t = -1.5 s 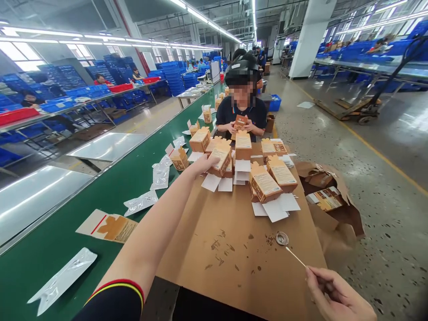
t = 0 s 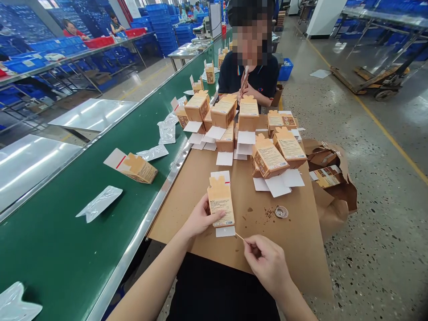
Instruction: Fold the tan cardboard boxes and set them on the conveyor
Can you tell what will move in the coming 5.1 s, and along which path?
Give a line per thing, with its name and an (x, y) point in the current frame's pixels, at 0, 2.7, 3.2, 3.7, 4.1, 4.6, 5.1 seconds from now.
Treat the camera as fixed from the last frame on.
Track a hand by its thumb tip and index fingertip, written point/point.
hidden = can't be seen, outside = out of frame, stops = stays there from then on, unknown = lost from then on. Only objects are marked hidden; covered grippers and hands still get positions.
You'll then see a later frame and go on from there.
wooden cotton swab: (241, 238) hidden (293, 221) (288, 218) (280, 223) (245, 235) (257, 249)
tan cardboard box: (221, 202) (173, 133) stops
tan cardboard box: (224, 111) (195, 170) (207, 193) (218, 214) (227, 196) (226, 197) (230, 219)
left hand: (226, 213)/(221, 199) (183, 178)/(190, 163) unknown

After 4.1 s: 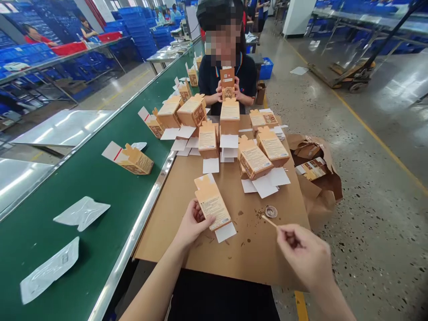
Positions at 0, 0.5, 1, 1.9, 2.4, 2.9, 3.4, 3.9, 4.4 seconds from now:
wooden cotton swab: (270, 222) (237, 239) (250, 252) (272, 223) (281, 215) (282, 215) (274, 214) (235, 234) (255, 242)
tan cardboard box: (213, 203) (211, 205) (220, 226) (153, 219) (89, 211) stops
tan cardboard box: (208, 140) (208, 140) (208, 140) (208, 140) (208, 140) (198, 165) (211, 203) (214, 200) (218, 212)
left hand: (215, 215)/(207, 202) (217, 219)/(206, 203) (222, 240)/(215, 226) unknown
right hand: (278, 228)/(273, 234) (244, 240)/(241, 253) (261, 257)/(258, 268) (281, 232)/(279, 236) (291, 220)/(288, 227) (293, 220)/(289, 227) (282, 216)/(282, 225) (242, 237)/(237, 248) (265, 248)/(262, 257)

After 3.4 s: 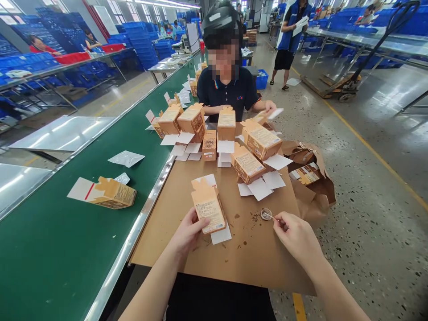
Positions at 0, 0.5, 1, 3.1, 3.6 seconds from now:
wooden cotton swab: (270, 217) (232, 238) (251, 245) (276, 218) (270, 217)
tan cardboard box: (209, 205) (212, 202) (216, 214) (119, 182) (119, 182)
tan cardboard box: (191, 118) (191, 118) (191, 118) hidden (209, 208)
left hand: (210, 217)/(209, 207) (217, 216)/(210, 201) (221, 234)/(212, 210) unknown
right hand: (277, 219)/(278, 227) (239, 240)/(234, 251) (261, 250)/(258, 260) (287, 227)/(285, 234) (276, 218)/(279, 230)

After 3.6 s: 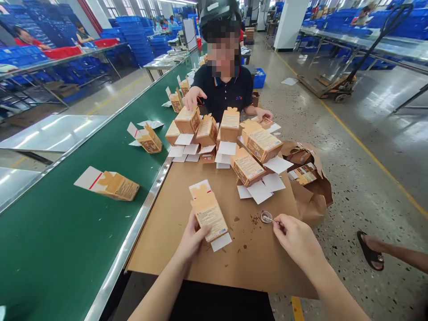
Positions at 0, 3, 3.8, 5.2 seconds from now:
wooden cotton swab: (270, 219) (271, 221) (229, 241) hidden
tan cardboard box: (209, 212) (145, 139) stops
tan cardboard box: (188, 119) (167, 155) (212, 206) (96, 225)
left hand: (210, 225)/(208, 211) (182, 174)/(176, 156) (219, 215)/(212, 205) (125, 223)/(92, 222)
right hand: (276, 220)/(279, 233) (284, 226)/(276, 230) (237, 241)/(233, 250) unknown

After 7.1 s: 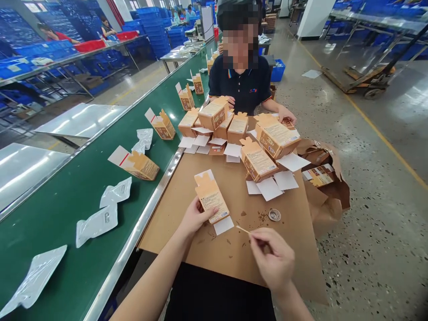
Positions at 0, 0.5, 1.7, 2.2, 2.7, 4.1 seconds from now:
wooden cotton swab: (243, 230) (241, 231) hidden hidden (280, 219) (251, 241)
tan cardboard box: (212, 198) (215, 205) (169, 121) stops
tan cardboard box: (214, 113) (214, 113) (214, 113) (216, 113) (169, 153) (219, 215)
left hand: (219, 207)/(212, 199) (226, 225)/(216, 204) (101, 243)/(53, 258) (216, 107)/(207, 103) (167, 166)/(169, 144) (227, 230)/(217, 208)

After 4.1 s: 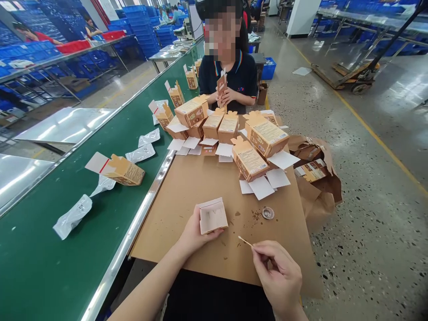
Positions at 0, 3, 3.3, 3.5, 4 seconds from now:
wooden cotton swab: (245, 242) (282, 223) (272, 217) (270, 221) (228, 235)
tan cardboard box: (213, 217) (113, 170) stops
tan cardboard box: (192, 111) hidden (196, 233) (208, 210) (214, 204)
right hand: (258, 247)/(254, 255) (294, 230)/(290, 238) (278, 214)/(274, 224) (277, 228)/(275, 234) (234, 233)/(228, 241)

